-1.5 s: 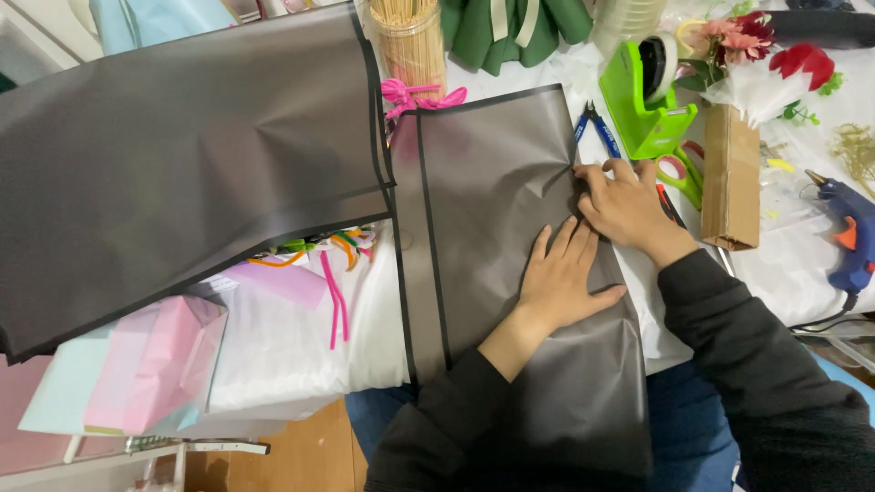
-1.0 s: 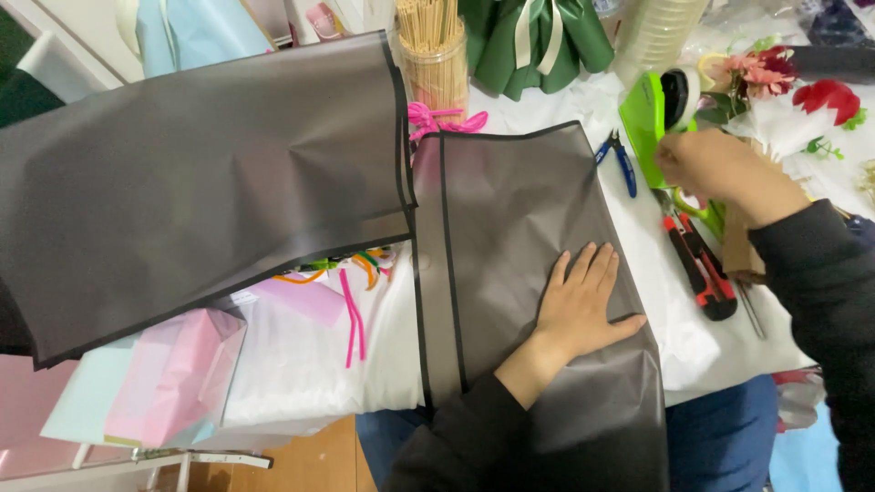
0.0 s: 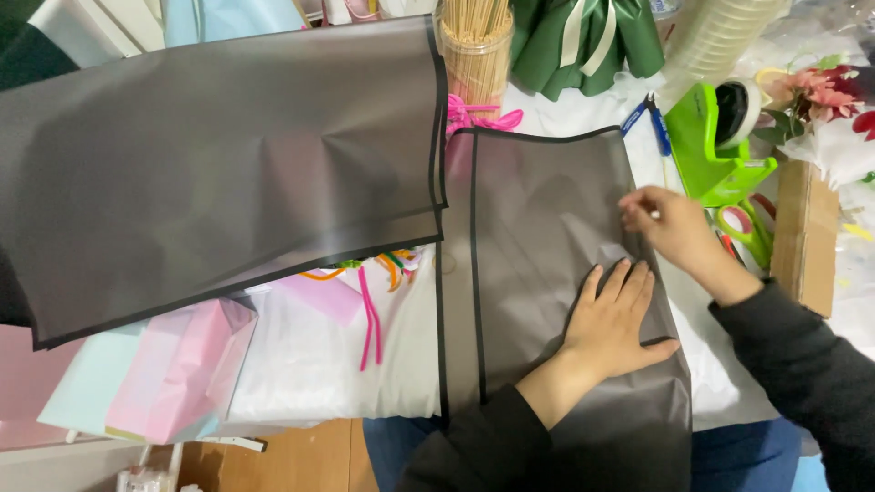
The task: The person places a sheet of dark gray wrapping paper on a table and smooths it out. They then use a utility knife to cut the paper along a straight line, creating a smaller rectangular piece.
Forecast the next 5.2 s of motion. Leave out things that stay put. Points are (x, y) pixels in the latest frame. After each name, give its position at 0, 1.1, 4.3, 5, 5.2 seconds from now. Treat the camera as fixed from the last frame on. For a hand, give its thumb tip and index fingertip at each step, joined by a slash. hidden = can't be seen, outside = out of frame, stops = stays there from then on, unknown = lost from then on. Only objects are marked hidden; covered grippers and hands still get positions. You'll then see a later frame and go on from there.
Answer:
folded dark gray wrapping paper: (561, 314) (557, 313) (691, 305) (672, 276) (600, 254)
left hand: (676, 345)/(650, 275) (675, 342)/(646, 271) (557, 303)/(520, 278) (538, 279)/(495, 228) (495, 232)/(449, 188)
right hand: (626, 208)/(620, 204) (667, 230)/(668, 221) (832, 326)/(832, 327) (829, 340)/(845, 340) (711, 263)/(725, 265)

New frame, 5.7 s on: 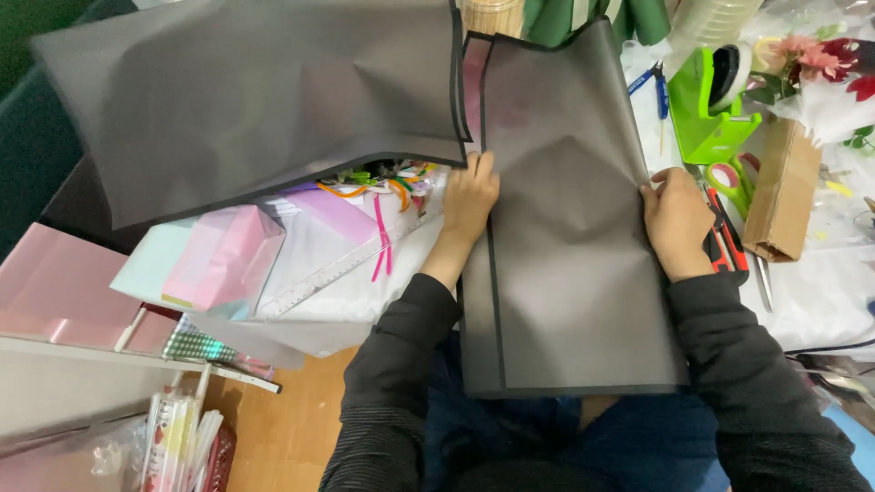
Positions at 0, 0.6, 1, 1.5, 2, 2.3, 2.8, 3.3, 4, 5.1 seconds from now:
flower bouquet with cardboard base: (804, 130) (804, 130) (804, 130) (804, 130) (804, 130) (804, 130) (831, 131) (646, 207) (640, 212) (644, 204)
left hand: (477, 172)/(486, 186) (547, 230)/(529, 189) (546, 235)/(529, 191) (518, 217)/(517, 191) (505, 247)/(495, 209) (504, 246)/(494, 209) (503, 247)/(497, 208) (501, 247)/(496, 208) (503, 247)/(489, 192) (494, 237)/(495, 209)
right hand: (647, 186)/(657, 182) (622, 228)/(648, 200) (608, 253)/(642, 215) (602, 256)/(640, 215) (668, 223)/(701, 185) (780, 156)/(861, 157) (825, 228)/(844, 173) (715, 235)/(682, 197) (725, 235)/(687, 204) (720, 229)/(685, 199)

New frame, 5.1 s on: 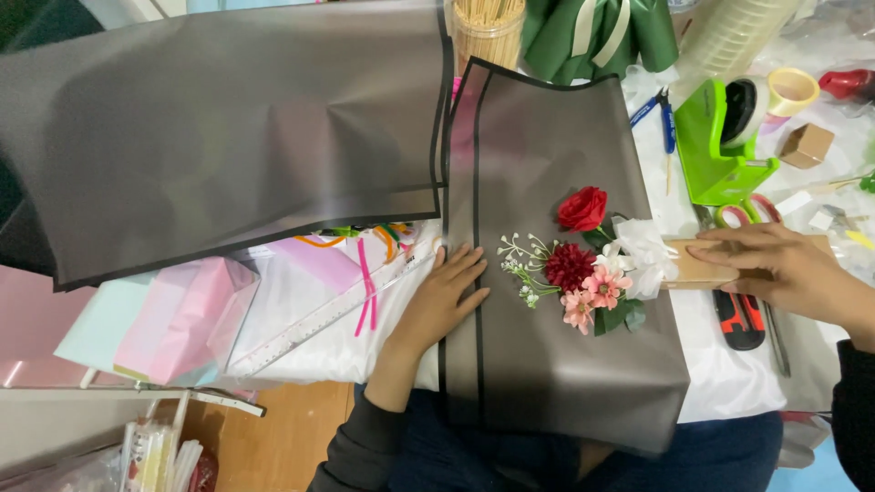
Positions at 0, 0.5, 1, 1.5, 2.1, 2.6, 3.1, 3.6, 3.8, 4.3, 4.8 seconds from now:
flower bouquet with cardboard base: (651, 261) (652, 256) (651, 257) (652, 258) (651, 257) (653, 254) (650, 251) (651, 249) (651, 248) (652, 250) (702, 203)
right hand: (731, 285)/(694, 254) (732, 284)/(694, 253) (736, 283)/(692, 248) (730, 285)/(692, 251) (732, 281)/(694, 256) (731, 285)/(692, 255) (730, 284)/(694, 256) (731, 284)/(695, 255) (733, 284)/(700, 259) (737, 285)/(705, 255) (775, 284)/(780, 237)

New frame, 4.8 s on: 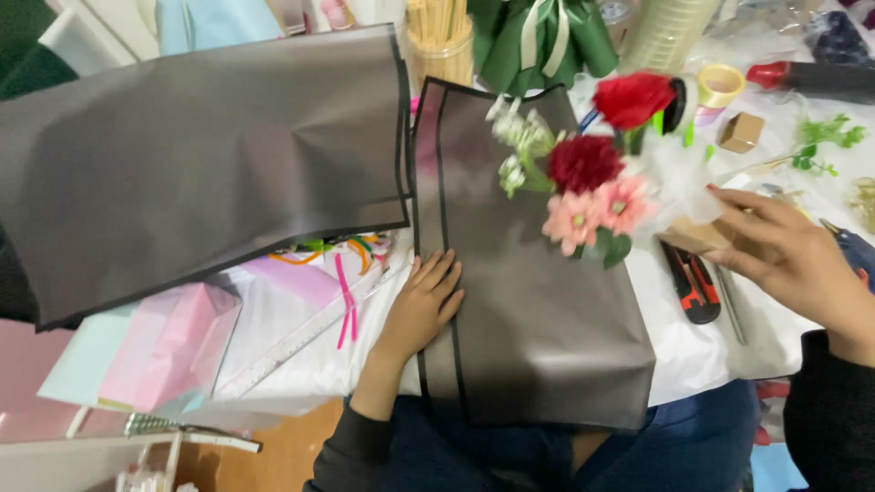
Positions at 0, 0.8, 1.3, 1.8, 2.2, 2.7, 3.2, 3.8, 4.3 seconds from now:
folded dark gray wrapping paper: (522, 257) (522, 257) (522, 257) (522, 257) (522, 257) (511, 271) stops
flower bouquet with cardboard base: (656, 191) (772, 132) (760, 148) stops
left hand: (461, 294)/(462, 265) (466, 294)/(466, 264) (464, 294)/(464, 265) (521, 263)/(533, 236) (442, 319)/(445, 305) (453, 440)/(422, 408) (464, 465)/(451, 436) (458, 468)/(453, 447) (457, 460)/(455, 450)
right hand: (716, 256)/(714, 212) (716, 174)/(796, 141) (572, 276)/(605, 231) (611, 280)/(648, 230) (563, 283)/(596, 235) (561, 283)/(591, 241) (561, 289)/(593, 244) (596, 268)/(588, 247) (591, 268)/(588, 243)

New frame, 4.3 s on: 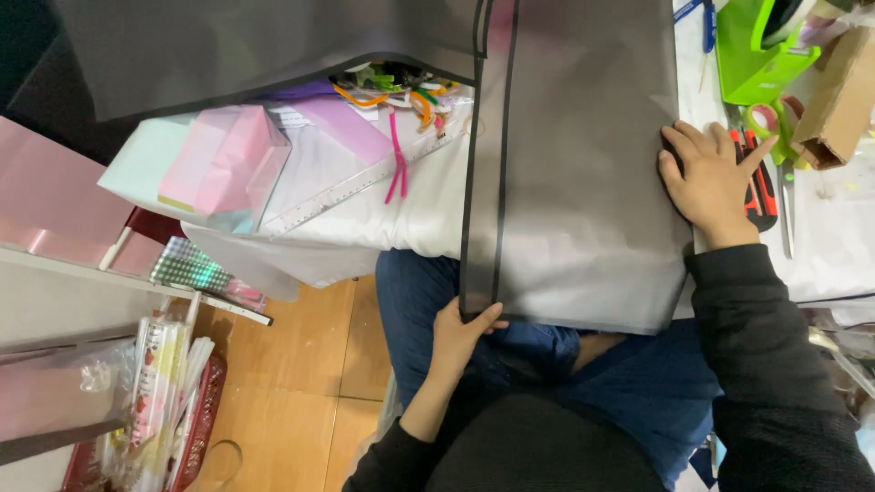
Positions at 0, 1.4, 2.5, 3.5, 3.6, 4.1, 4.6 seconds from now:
folded dark gray wrapping paper: (580, 148) (586, 130) (585, 145) (582, 142) stops
left hand: (499, 308)/(494, 303) (695, 157)/(684, 119) (694, 161)/(688, 118) stops
right hand: (663, 152)/(663, 131) (672, 223)/(685, 180) (708, 239)/(690, 267) (687, 285)/(673, 297) (688, 289)/(675, 304) (691, 304)/(679, 331) (729, 206)/(747, 213)

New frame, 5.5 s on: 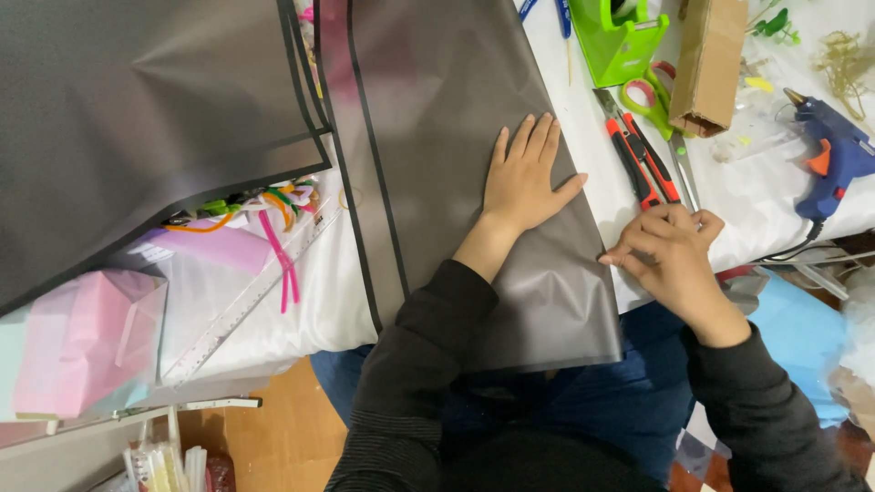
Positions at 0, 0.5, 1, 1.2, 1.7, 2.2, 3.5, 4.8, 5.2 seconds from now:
folded dark gray wrapping paper: (459, 178) (462, 170) (457, 172) (458, 175) (459, 174) (465, 197) (462, 175) (470, 174) (475, 176)
right hand: (600, 257)/(618, 257) (601, 290)/(610, 289) (606, 286)/(597, 307) (611, 291)/(607, 322) (625, 301)/(625, 347) (634, 323)/(633, 339) (529, 84)/(543, 65) (537, 6)/outside (518, 1)/outside

